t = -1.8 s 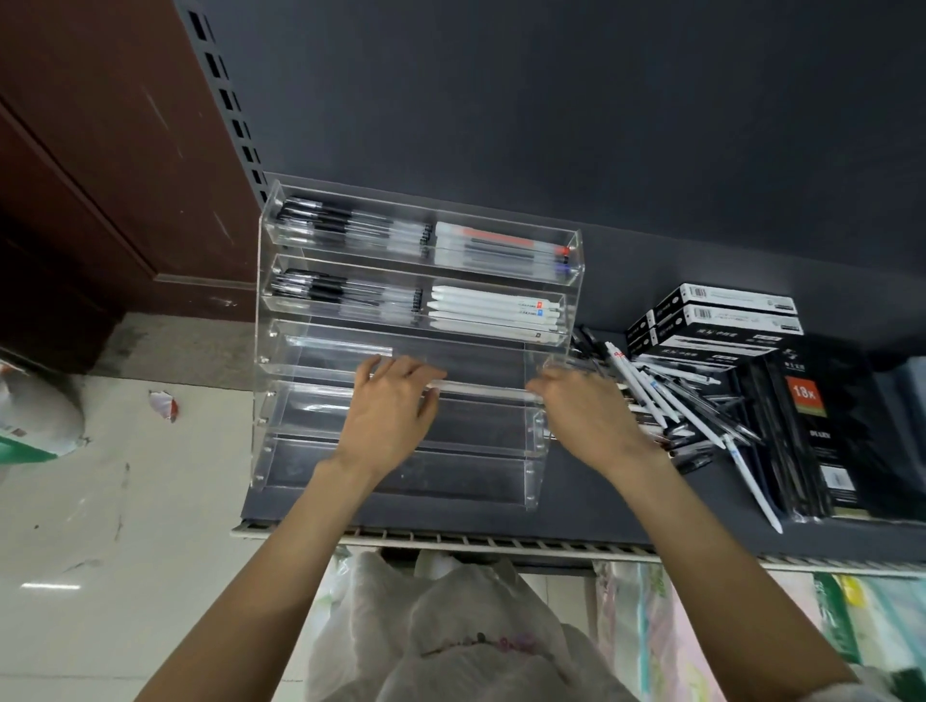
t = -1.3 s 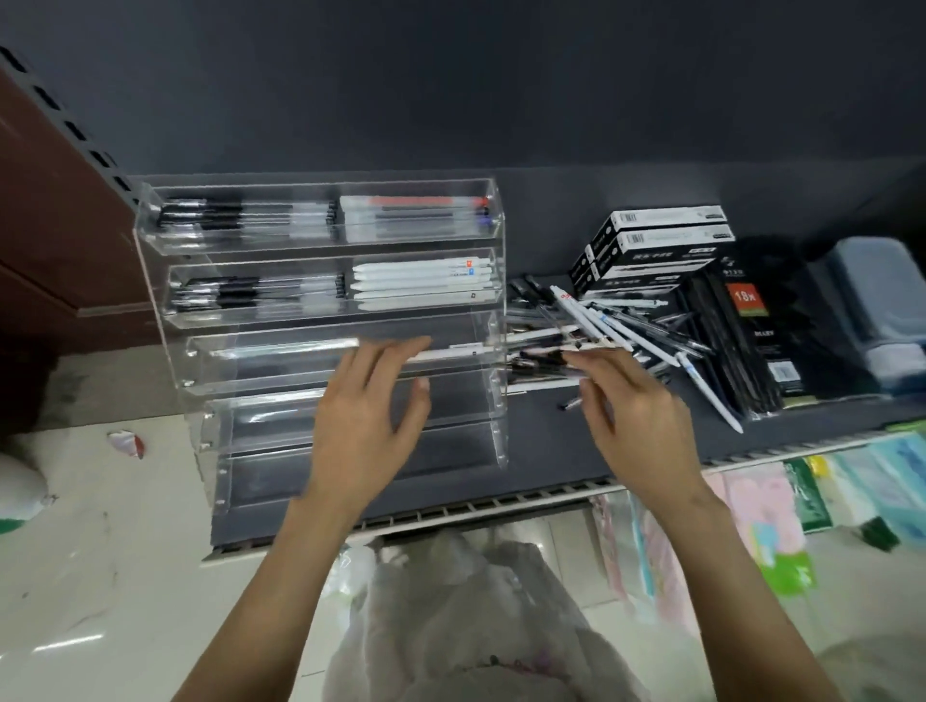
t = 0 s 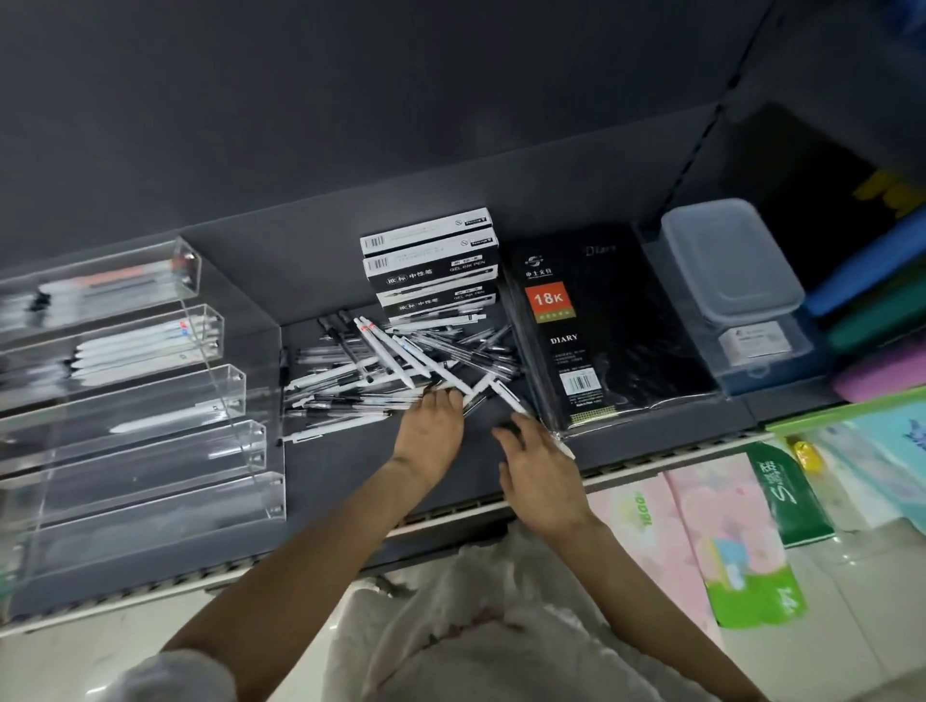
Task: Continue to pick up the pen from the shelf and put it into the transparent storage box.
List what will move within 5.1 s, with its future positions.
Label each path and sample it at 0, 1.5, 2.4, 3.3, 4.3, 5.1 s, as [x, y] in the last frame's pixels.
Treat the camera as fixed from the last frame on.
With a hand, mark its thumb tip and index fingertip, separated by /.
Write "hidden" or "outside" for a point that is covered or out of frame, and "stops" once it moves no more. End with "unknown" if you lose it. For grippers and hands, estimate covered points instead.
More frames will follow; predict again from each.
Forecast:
bunch of black and white pens: hidden [303, 394] [301, 425] [244, 443] outside outside
white pen: hidden [268, 360] [290, 415] [266, 447] outside [148, 424]
left hand: [439, 410]/[451, 397] [303, 383]/[338, 364] [318, 452]/[329, 454] [253, 425]/[266, 398] outside/[17, 507] outside
right hand: [507, 494]/[500, 452] [318, 463]/[326, 471] [296, 353]/[303, 366] [304, 483]/[302, 459] [13, 571]/[26, 551] [212, 383]/[206, 394]

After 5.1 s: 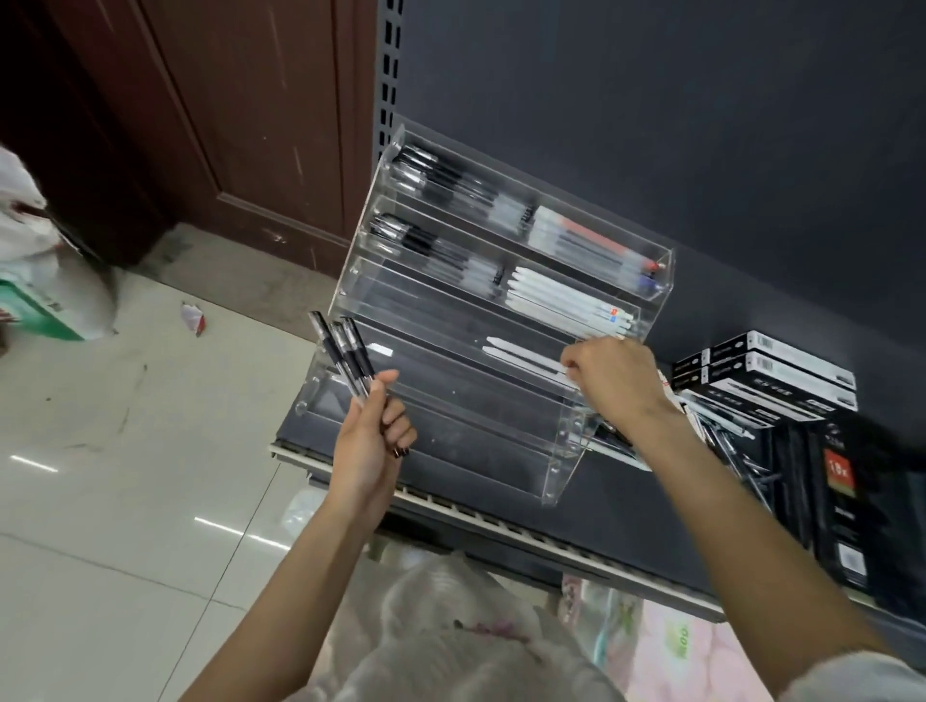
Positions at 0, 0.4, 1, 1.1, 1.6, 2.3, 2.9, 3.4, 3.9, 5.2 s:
bunch of black and white pens: [359, 376] [398, 374] [371, 374] [351, 372] [349, 352] [367, 320] [344, 337] hidden hidden hidden
white pen: [530, 368] [509, 362] stops
black-capped clear pen: hidden hidden [454, 308] [449, 272] [436, 244] hidden hidden hidden hidden hidden
black-grip clear pen: hidden hidden hidden hidden hidden [367, 320] [344, 337] [434, 307] [408, 315] [460, 317]
left hand: [377, 380]/[401, 374] [416, 374]/[442, 365] [401, 372]/[423, 349] [379, 372]/[402, 351] [378, 354]/[403, 339] [407, 325]/[421, 296] [354, 344]/[394, 343] [469, 351]/[487, 351] [392, 347]/[396, 307] [661, 483]/[685, 457]
right hand: [586, 366]/[572, 370] [555, 359]/[542, 355] [483, 349]/[480, 331] [487, 308]/[482, 292] [478, 256]/[470, 244] [443, 358]/[435, 345] [449, 323]/[428, 321] [448, 320]/[440, 302] [425, 310]/[412, 301] [754, 584]/[755, 555]

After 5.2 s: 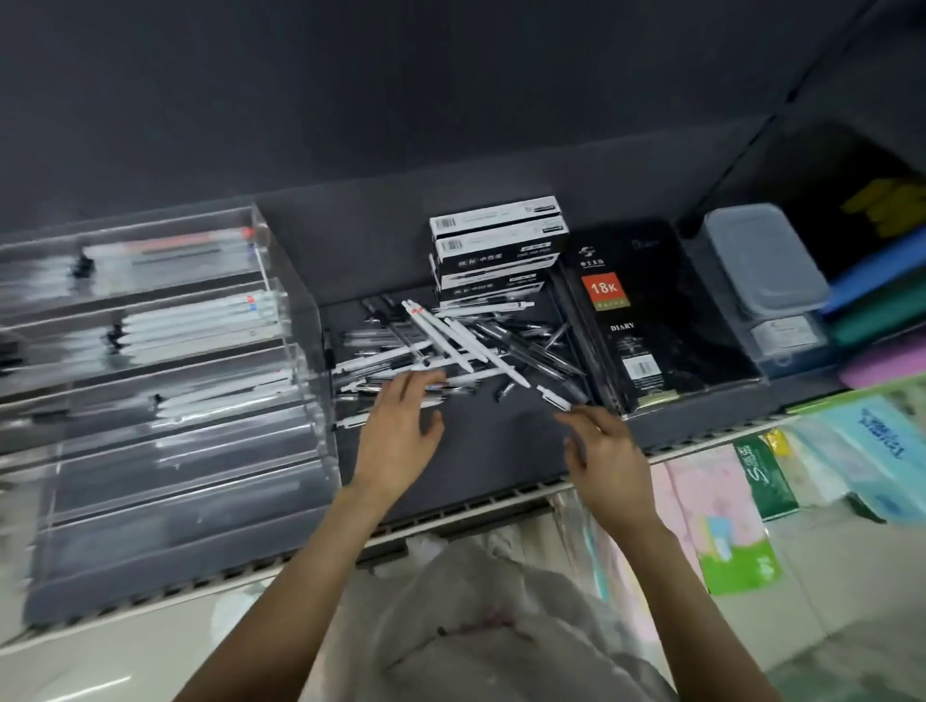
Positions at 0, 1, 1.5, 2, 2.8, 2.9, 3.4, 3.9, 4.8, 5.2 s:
bunch of black and white pens: hidden [534, 363] [549, 382] [519, 241] [390, 297] [391, 302] [368, 336] [394, 410] [406, 456] [407, 446]
white pen: hidden hidden hidden [517, 225] [372, 276] [371, 278] [351, 310] [393, 368] [426, 449] [422, 432]
left hand: [433, 415]/[442, 377] [524, 403]/[536, 350] [525, 386]/[535, 364] [539, 253]/[544, 257] [400, 272]/[410, 269] [405, 284]/[416, 272] [387, 325]/[402, 304] [420, 396]/[438, 379] [439, 449]/[459, 418] [438, 443]/[457, 406]
right hand: [569, 447]/[558, 421] [545, 425]/[542, 401] [568, 411]/[556, 414] [593, 355]/[588, 339] [465, 344]/[458, 328] [463, 352]/[453, 334] [417, 395]/[400, 386] [403, 345]/[410, 329] [378, 401]/[369, 391] [431, 239]/[430, 240]

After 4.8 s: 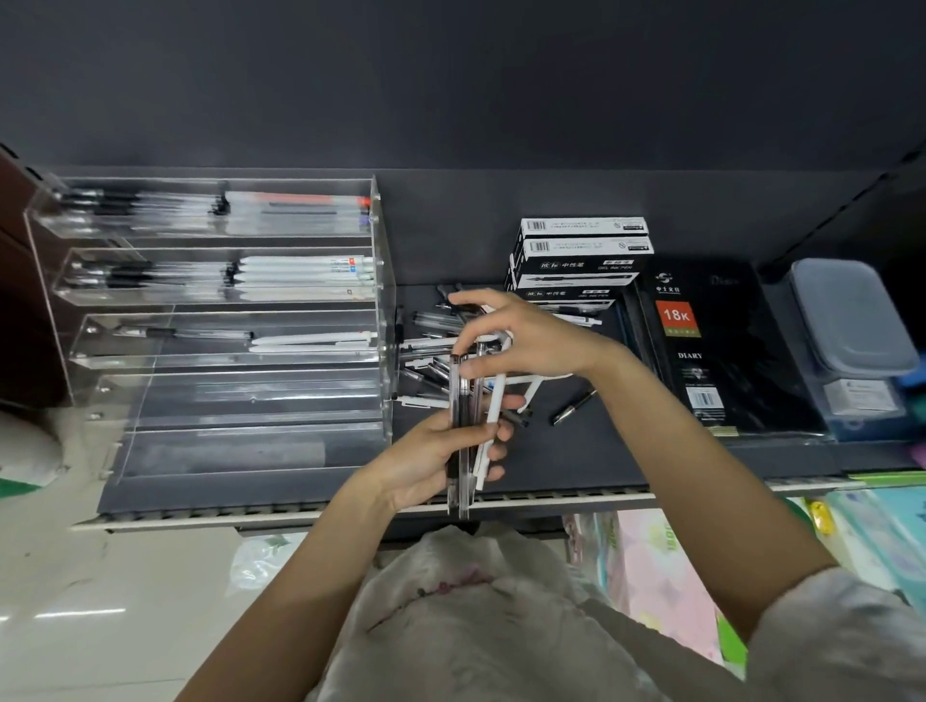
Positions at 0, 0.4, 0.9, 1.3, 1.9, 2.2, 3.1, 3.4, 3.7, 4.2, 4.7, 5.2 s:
bunch of black and white pens: [472, 428] [474, 420] [429, 381] [474, 399] [486, 428] [496, 389] [463, 355] [472, 362] [446, 375] [237, 417] [79, 434] [80, 428]
black-capped clear pen: hidden [498, 287] [533, 299] [497, 391] hidden hidden hidden hidden hidden hidden hidden hidden
black-capped clear pen: hidden hidden hidden hidden hidden hidden hidden hidden hidden [241, 402] [163, 334] [168, 335]
white pen: [491, 427] [489, 410] [435, 362] [483, 387] [498, 428] [498, 402] [452, 359] [465, 369] [440, 388] [235, 435] [73, 446] [75, 438]
left hand: [504, 428]/[525, 405] [504, 424]/[527, 393] [449, 367]/[460, 339] [491, 399]/[511, 384] [510, 429]/[536, 411] [505, 415]/[524, 404] [476, 355]/[484, 339] [496, 374]/[501, 358] [480, 390]/[478, 382] [290, 419]/[271, 455] [98, 428]/[134, 435] [114, 418]/[115, 423]
right hand: [455, 372]/[450, 361] [540, 230]/[542, 230] [594, 304]/[587, 301] [486, 325]/[488, 330] [456, 388]/[446, 377] [504, 337]/[499, 327] [523, 385]/[521, 381] [524, 397]/[522, 391] [518, 389]/[520, 384] [314, 417]/[313, 412] [214, 334]/[219, 328] [208, 329]/[227, 331]

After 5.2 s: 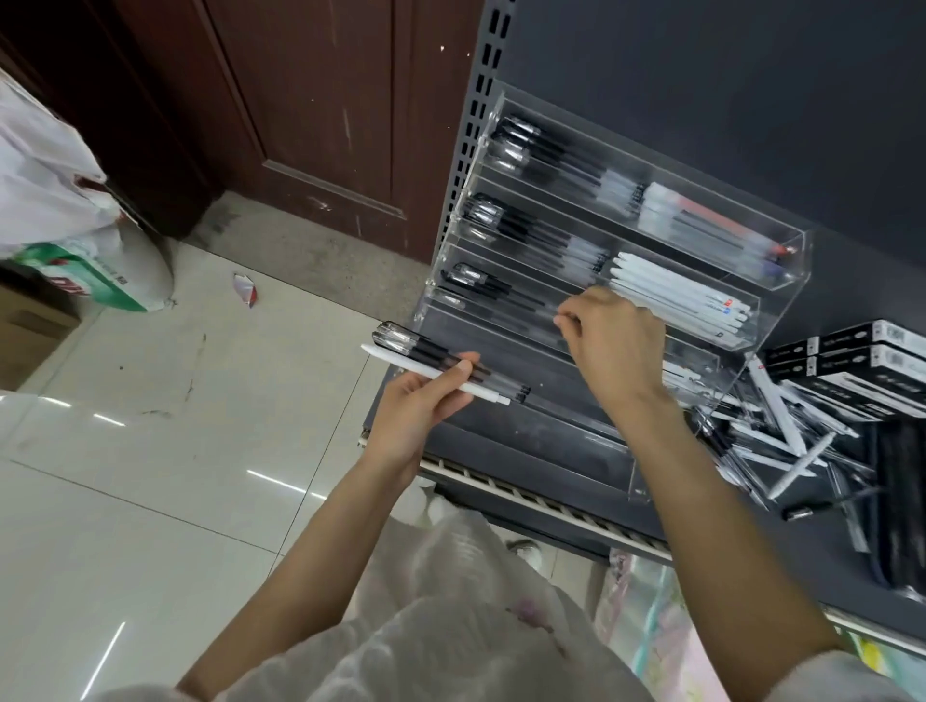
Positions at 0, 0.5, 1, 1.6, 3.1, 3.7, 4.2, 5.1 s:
black-capped clear pen: hidden [508, 304] [507, 293] [495, 288] hidden hidden hidden hidden
white pen: [434, 373] [432, 360] [425, 371] [435, 377] [504, 362] [626, 337] [641, 342] [663, 354]
left hand: [469, 368]/[482, 378] [465, 350]/[479, 344] [454, 364]/[467, 354] [466, 371]/[479, 363] [529, 364]/[523, 358] [643, 335]/[651, 338] [608, 336]/[617, 328] [637, 350]/[625, 348]
right hand: [559, 307]/[565, 313] [555, 337]/[551, 327] [546, 306]/[541, 303] [540, 289]/[532, 292] [559, 368]/[560, 361] [674, 375]/[675, 356] [721, 418]/[697, 399] [734, 376]/[715, 368]

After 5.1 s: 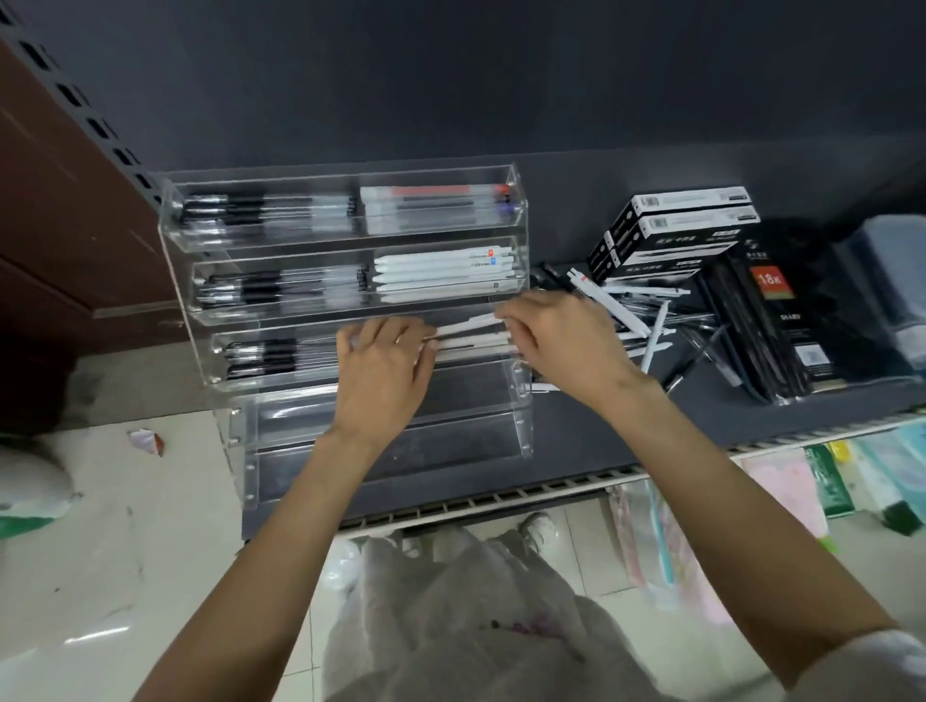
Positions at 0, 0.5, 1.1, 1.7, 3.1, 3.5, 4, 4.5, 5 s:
white pen: [467, 324] [444, 329] stops
bunch of black and white pens: hidden hidden [551, 359] [642, 307] [606, 356] [580, 358] [636, 389] [621, 396] [623, 403]
left hand: [430, 338]/[432, 337] [588, 412]/[616, 371] [540, 389]/[553, 374] [647, 298]/[664, 302] [619, 346]/[636, 329] [572, 338]/[586, 322] [618, 379]/[634, 381] [630, 396]/[640, 392] [636, 392]/[654, 382]
right hand: [519, 316]/[506, 316] [709, 415]/[700, 381] [662, 402]/[650, 370] [692, 382]/[688, 352] [632, 407]/[629, 408] [632, 407]/[625, 400] [690, 375]/[683, 366] [643, 357]/[636, 352] [635, 367]/[610, 317]

